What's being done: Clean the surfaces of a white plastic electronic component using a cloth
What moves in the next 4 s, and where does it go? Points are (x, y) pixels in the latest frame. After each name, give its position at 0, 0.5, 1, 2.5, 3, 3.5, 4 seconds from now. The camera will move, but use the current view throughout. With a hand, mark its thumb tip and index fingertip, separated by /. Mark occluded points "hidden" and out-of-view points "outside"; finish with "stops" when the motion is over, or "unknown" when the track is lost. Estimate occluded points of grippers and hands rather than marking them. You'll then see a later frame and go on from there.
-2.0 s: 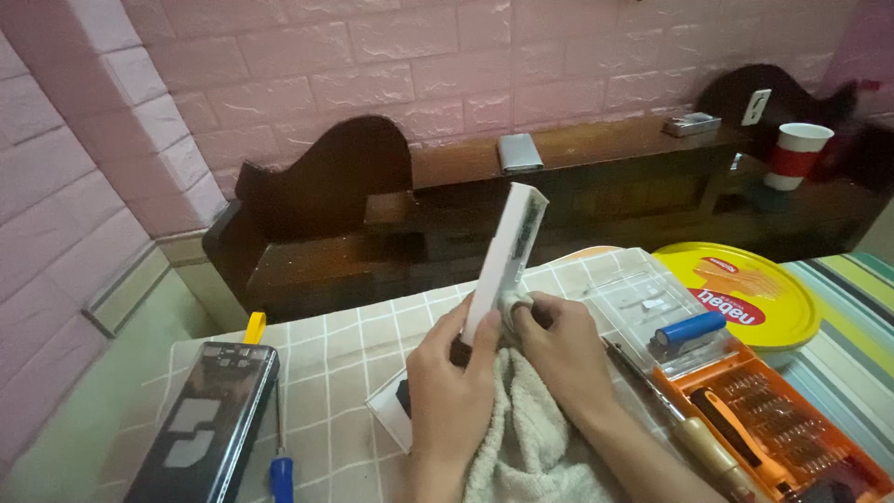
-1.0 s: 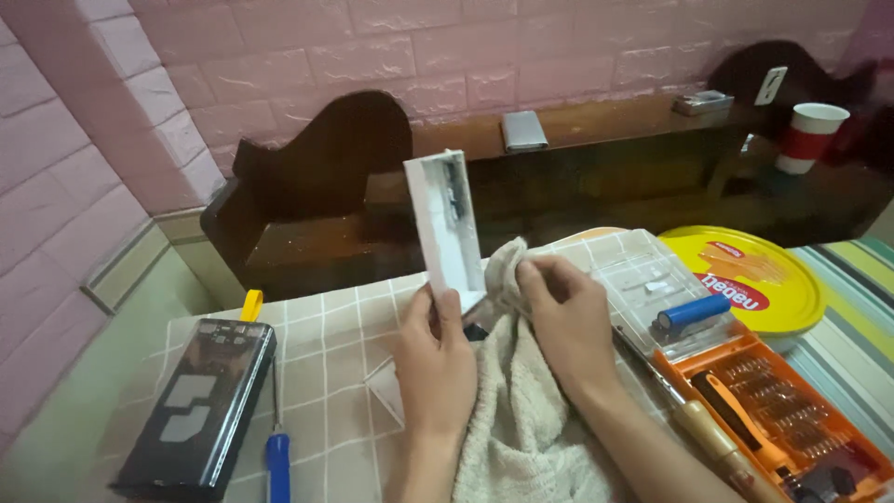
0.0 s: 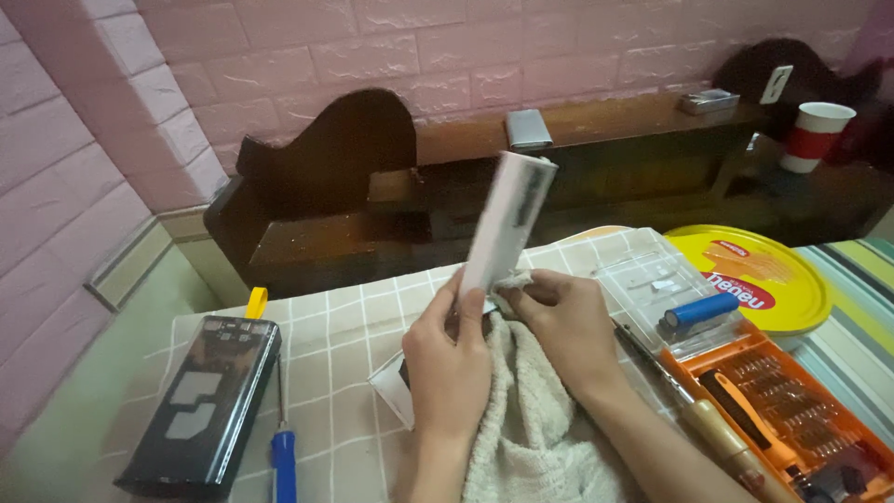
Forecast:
white plastic power bank casing: (506, 226) (463, 227) (499, 223) (489, 241) (479, 250) (495, 260) (496, 262)
left hand: (475, 289)/(472, 268) (457, 283)/(465, 278) (493, 288)/(481, 273) (476, 289)/(484, 281) (486, 297)/(498, 298) (511, 308)/(504, 346) (492, 301)/(495, 343)
right hand: (503, 291)/(496, 293) (500, 285)/(495, 266) (489, 290)/(502, 309) (504, 286)/(493, 311) (510, 282)/(541, 317) (515, 283)/(522, 312) (536, 270)/(546, 301)

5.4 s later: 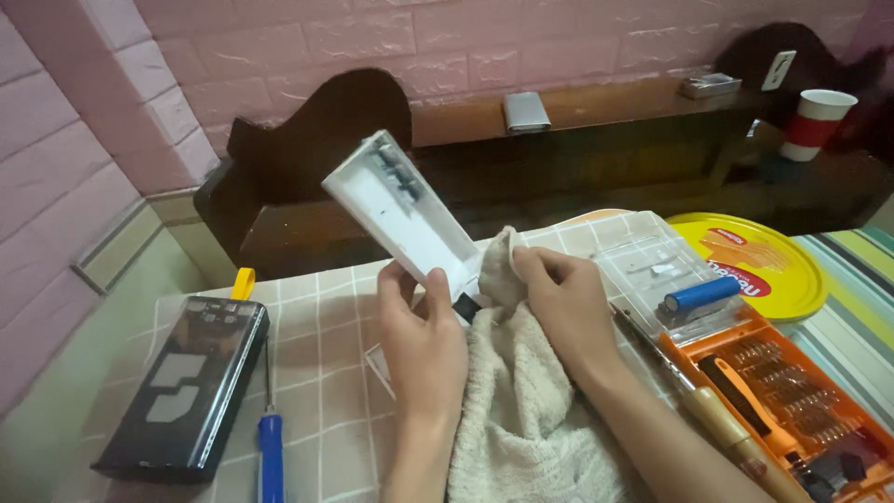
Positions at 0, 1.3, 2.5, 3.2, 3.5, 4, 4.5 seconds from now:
white plastic power bank casing: (402, 217) (418, 219) (456, 215) (446, 217) (474, 218) (487, 228) (463, 226)
beige towel cloth: (520, 391) (534, 386) (532, 403) (530, 404) (531, 402) (533, 407) (538, 412)
left hand: (433, 272)/(422, 256) (469, 274)/(460, 265) (492, 285)/(492, 286) (493, 285)/(478, 273) (501, 288)/(498, 292) (503, 304)/(494, 325) (503, 291)/(494, 303)
right hand: (520, 250)/(530, 295) (509, 264)/(502, 254) (490, 299)/(474, 271) (471, 291)/(472, 295) (476, 294)/(495, 302) (522, 255)/(546, 301) (493, 301)/(477, 288)

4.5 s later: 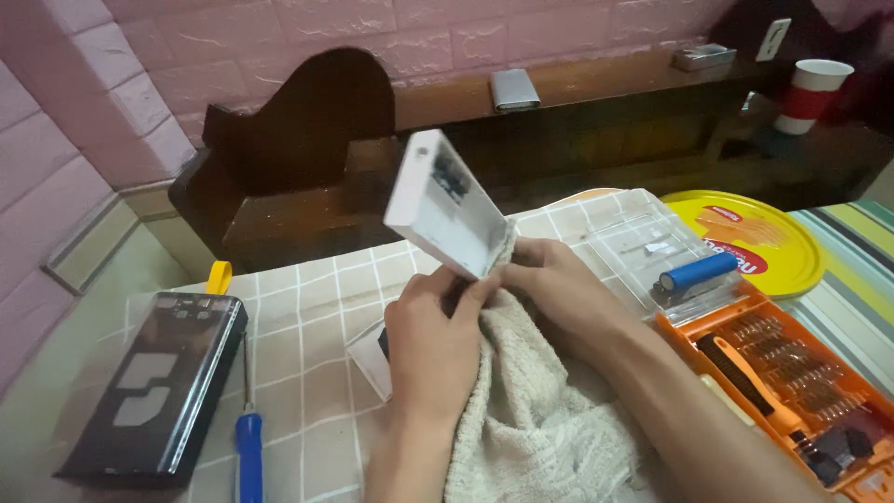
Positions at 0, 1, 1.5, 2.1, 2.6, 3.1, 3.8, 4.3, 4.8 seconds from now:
white plastic power bank casing: (447, 205) (458, 211) (416, 224) (445, 251) (460, 255) (471, 251) (440, 245) (450, 247) (475, 241)
beige towel cloth: (531, 398) (529, 386) (518, 359) (516, 359) (511, 363) (514, 366) (508, 355) (511, 379) (529, 368)
left hand: (491, 274)/(482, 286) (494, 281)/(484, 299) (478, 270)/(467, 294) (436, 261)/(431, 263) (419, 268)/(429, 299) (430, 257)/(448, 275) (385, 252)/(411, 255) (391, 257)/(418, 260) (434, 273)/(437, 280)
right hand: (480, 284)/(464, 271) (503, 268)/(505, 274) (538, 213)/(512, 263) (513, 250)/(520, 265) (530, 231)/(521, 243) (527, 245)/(521, 243) (514, 222)/(540, 274) (526, 244)/(541, 270) (538, 225)/(526, 224)

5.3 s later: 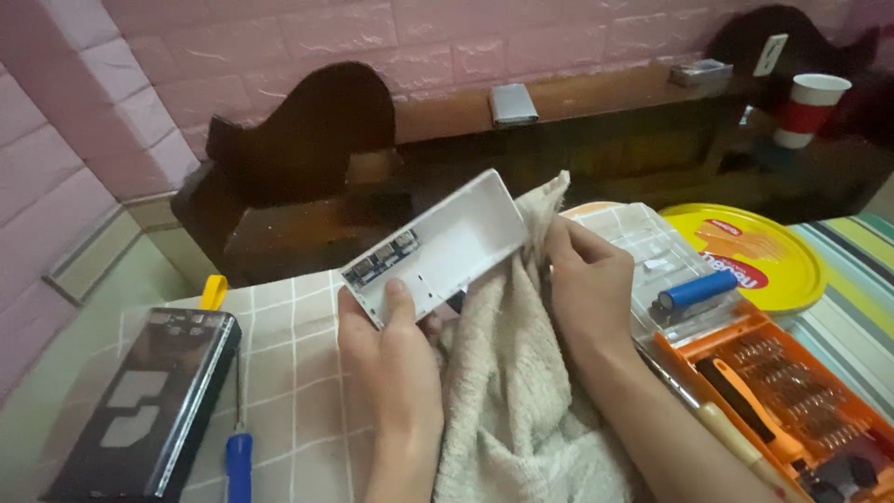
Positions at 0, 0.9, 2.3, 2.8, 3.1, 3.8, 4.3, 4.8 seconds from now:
white plastic power bank casing: (434, 250) (426, 263) (492, 252) (475, 248) (467, 247) (436, 241) (481, 245) (459, 243)
beige towel cloth: (514, 370) (501, 383) (519, 384) (508, 386) (509, 386) (511, 356) (518, 364) (513, 375)
left hand: (394, 287)/(385, 267) (372, 275)/(383, 278) (438, 313)/(443, 260) (421, 275)/(424, 270) (418, 278)/(419, 267) (404, 279)/(398, 257) (434, 280)/(435, 254) (414, 278)/(411, 265)
right hand: (550, 230)/(557, 263) (517, 233)/(515, 281) (520, 243)/(499, 258) (477, 274)/(461, 276) (485, 254)/(465, 287) (505, 301)/(481, 256) (494, 241)/(462, 257) (489, 255)/(469, 247)

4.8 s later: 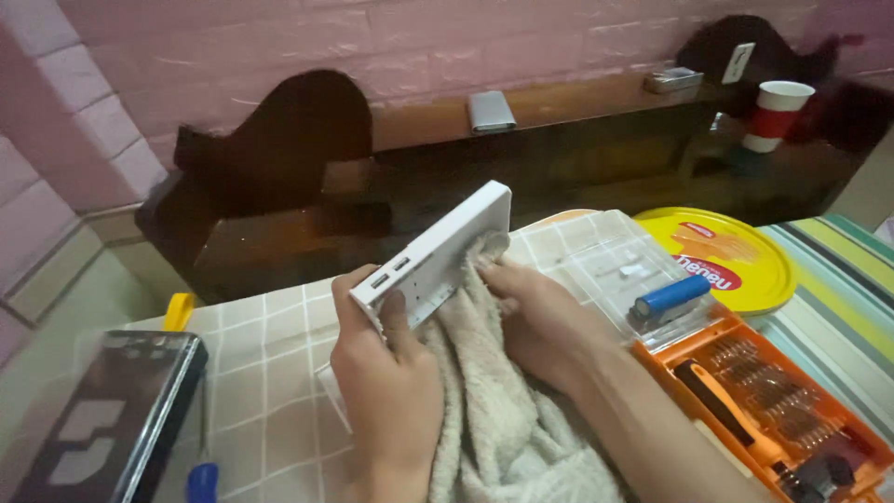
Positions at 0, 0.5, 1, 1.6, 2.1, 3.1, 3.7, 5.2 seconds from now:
white plastic power bank casing: (436, 256) (457, 260) (428, 277) (448, 264) (464, 264) (484, 257) (469, 249) (470, 238)
beige towel cloth: (494, 391) (501, 398) (499, 408) (511, 408) (510, 411) (514, 425) (505, 407) (511, 438)
left hand: (389, 294)/(385, 280) (412, 305)/(410, 276) (371, 298)/(340, 287) (389, 292)/(392, 275) (405, 293)/(403, 282) (431, 308)/(427, 312) (395, 278)/(425, 324) (412, 282)/(433, 296)
right hand: (467, 267)/(447, 259) (491, 252)/(473, 270) (463, 278)/(453, 285) (501, 272)/(486, 282) (477, 276)/(464, 276) (464, 310)/(463, 315) (501, 252)/(472, 282) (448, 283)/(457, 302)

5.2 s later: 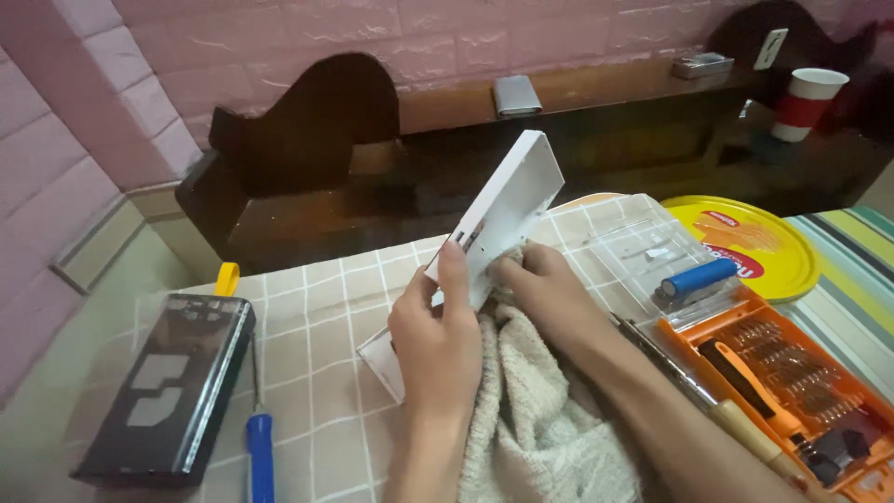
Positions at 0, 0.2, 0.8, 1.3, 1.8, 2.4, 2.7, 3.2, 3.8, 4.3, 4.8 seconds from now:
white plastic power bank casing: (503, 217) (502, 215) (503, 204) (501, 198) (447, 210) (397, 206) (469, 188) (517, 186) (546, 198) (502, 183) (536, 185)
beige towel cloth: (538, 405) (537, 408) (538, 399) (531, 396) (512, 373) (511, 343) (518, 363) (527, 374) (533, 380) (525, 371) (528, 382)
left hand: (450, 256)/(465, 272) (456, 252)/(485, 262) (451, 255)/(469, 252) (461, 255)/(476, 250) (419, 265)/(426, 252) (423, 277)/(408, 256) (455, 275)/(441, 244) (456, 275)/(463, 230) (469, 276)/(484, 233) (453, 274)/(446, 231) (472, 266)/(474, 228)
right hand: (480, 260)/(486, 279) (491, 277)/(477, 274) (474, 277)/(471, 260) (501, 257)/(493, 281) (492, 252)/(495, 294) (498, 274)/(463, 262) (474, 298)/(459, 292) (476, 271)/(458, 276) (485, 255)/(503, 297) (503, 257)/(481, 290) (493, 271)/(482, 283)

